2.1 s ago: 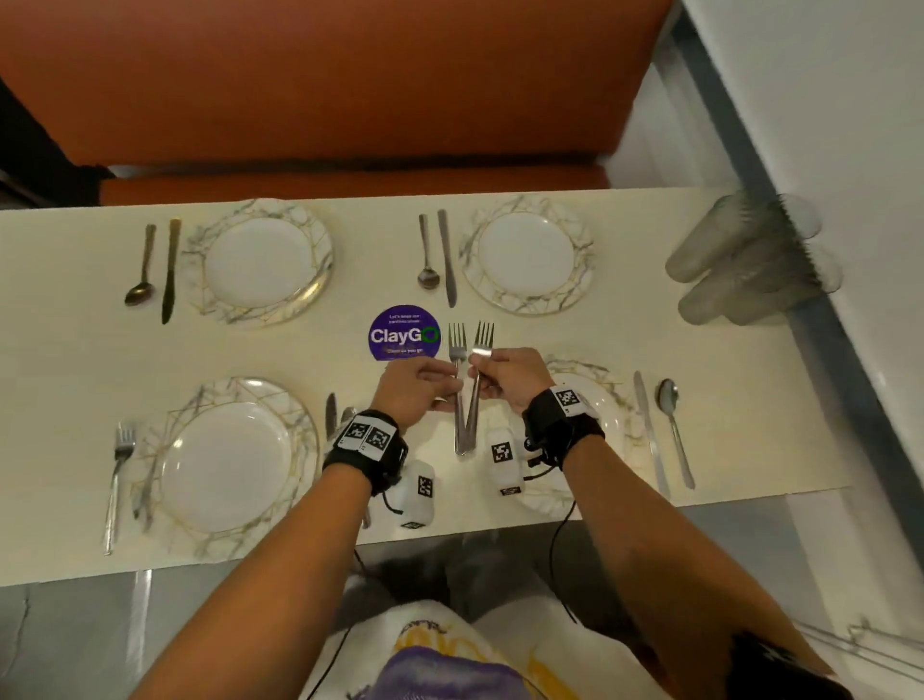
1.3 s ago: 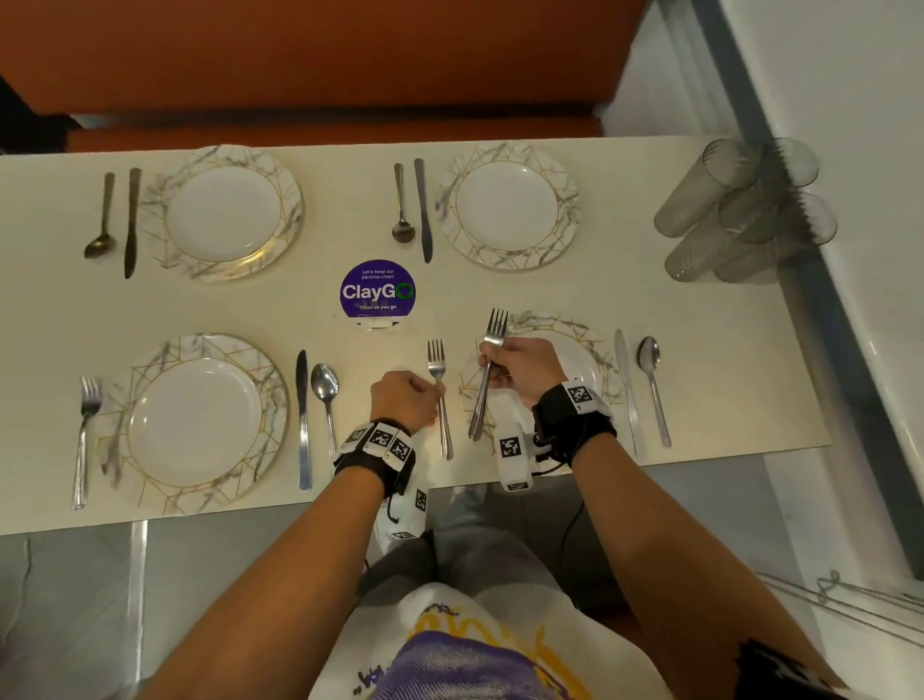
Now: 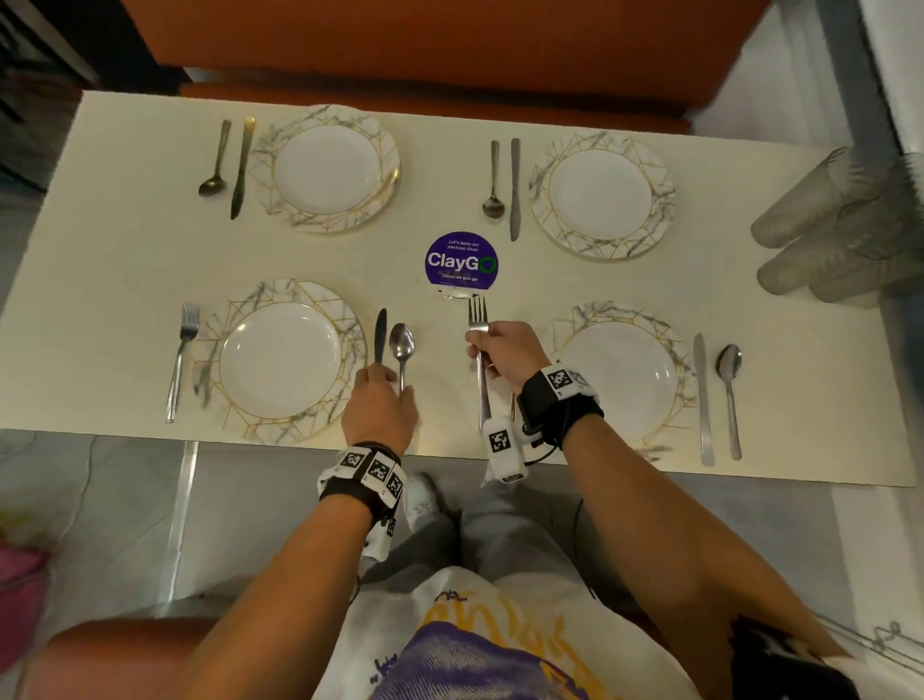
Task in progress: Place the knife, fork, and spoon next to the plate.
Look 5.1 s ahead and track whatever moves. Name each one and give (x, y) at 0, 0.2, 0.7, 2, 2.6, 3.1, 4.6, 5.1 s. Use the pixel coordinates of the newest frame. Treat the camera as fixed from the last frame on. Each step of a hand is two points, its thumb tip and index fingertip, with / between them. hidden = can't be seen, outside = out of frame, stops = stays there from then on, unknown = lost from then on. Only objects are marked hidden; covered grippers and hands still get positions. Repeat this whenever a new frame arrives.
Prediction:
silver fork: (481, 361) (453, 365) (439, 337) (530, 305) (660, 213) (677, 171) (679, 201) (684, 196)
silver fork: (481, 361) (452, 366) (437, 336) (531, 305) (669, 209) (688, 166) (621, 205) (614, 208)
left hand: (408, 387)/(393, 379) (398, 394)/(392, 389) (397, 394)/(394, 391) (528, 326)/(529, 313) (637, 228)/(656, 230) (655, 174)/(624, 175) (616, 184)/(621, 198) (606, 197)/(616, 202)
right hand: (471, 336)/(468, 340) (443, 342)/(438, 350) (415, 333)/(426, 341) (532, 294)/(518, 280) (675, 198)/(690, 160) (700, 190)/(695, 187) (679, 213)/(679, 217) (695, 201)/(690, 210)

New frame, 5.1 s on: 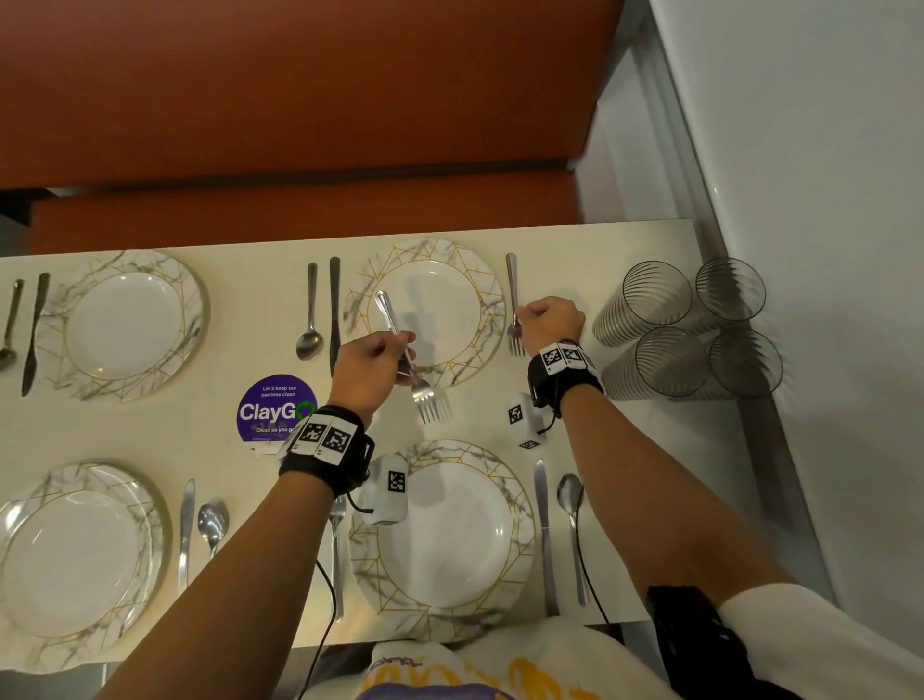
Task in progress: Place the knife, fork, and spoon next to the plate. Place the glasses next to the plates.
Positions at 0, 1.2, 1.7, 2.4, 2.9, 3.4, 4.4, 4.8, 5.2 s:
silver fork: (406, 355) (156, 445) (204, 356) (217, 319) stops
left hand: (399, 341)/(414, 342) (139, 430)/(151, 433) (133, 409)/(145, 405) (147, 412)/(159, 409) (140, 412)/(152, 409) (132, 418)/(136, 420) (469, 414)/(476, 411) (654, 387)/(678, 320) (659, 410)/(711, 332)
right hand: (523, 309)/(523, 316) (159, 468)/(171, 459) (210, 376)/(209, 375) (219, 331)/(229, 342) (216, 333)/(225, 339) (213, 347)/(209, 354) (537, 417)/(534, 412) (723, 375)/(744, 322) (701, 390)/(783, 322)

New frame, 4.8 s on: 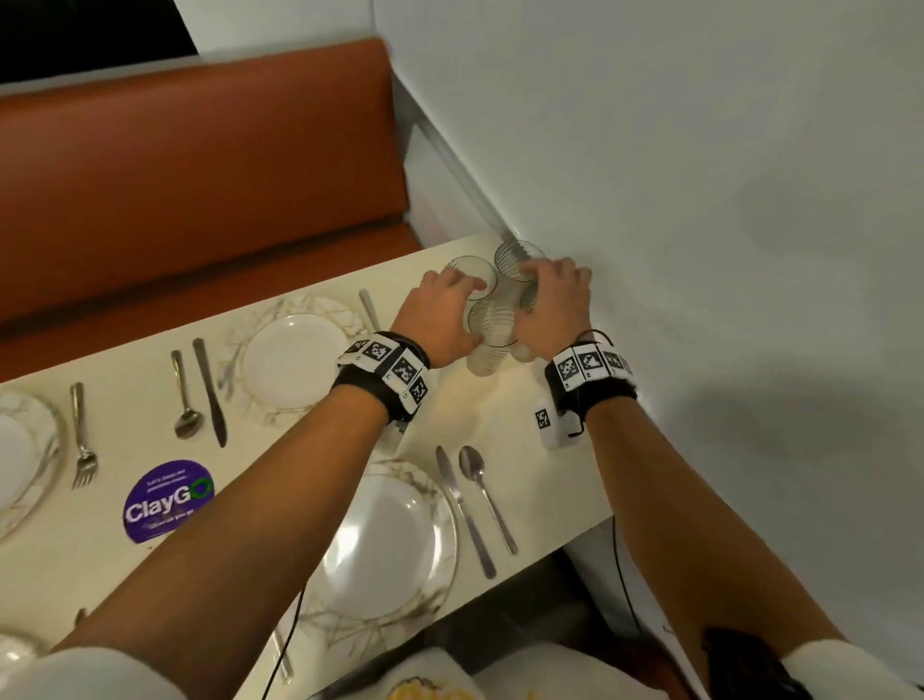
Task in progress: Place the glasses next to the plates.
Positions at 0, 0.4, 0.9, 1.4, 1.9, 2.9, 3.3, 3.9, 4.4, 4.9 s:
ribbed clear glass: (491, 332) (495, 334) (479, 347) (237, 407) outside outside outside outside stops
ribbed clear glass: (530, 325) (538, 314) (535, 330) (313, 392) outside outside outside stops
left hand: (482, 339)/(481, 287) (501, 361)/(513, 292) (500, 381)/(484, 313) (233, 443)/(183, 372) outside outside outside outside (259, 344)/(236, 302) (476, 278)/(450, 226)
right hand: (524, 314)/(524, 274) (525, 336)/(556, 270) (522, 346)/(547, 291) (282, 421)/(306, 351) outside outside outside outside (327, 368)/(354, 341) (501, 273)/(509, 223)

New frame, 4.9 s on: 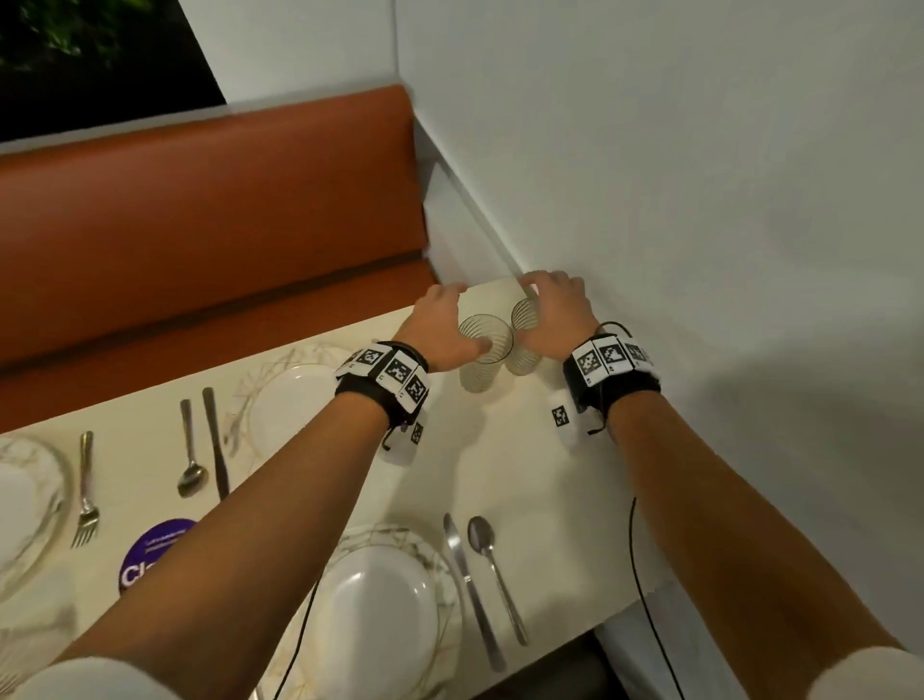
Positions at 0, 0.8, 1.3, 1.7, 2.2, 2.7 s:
ribbed clear glass: (484, 349) (460, 350) (332, 417) (280, 474) (271, 476) (262, 474)
ribbed clear glass: (527, 332) (504, 337) (414, 405) (394, 454) (427, 450) (434, 450)
left hand: (489, 345)/(464, 287) (481, 351)/(449, 310) (322, 430)/(293, 391) (263, 515)/(228, 465) (257, 519)/(214, 469) (252, 515)/(200, 469)
right hand: (517, 337)/(527, 283) (492, 343)/(497, 306) (377, 426)/(390, 382) (333, 504)/(352, 449) (372, 499)/(391, 442) (380, 497)/(405, 447)

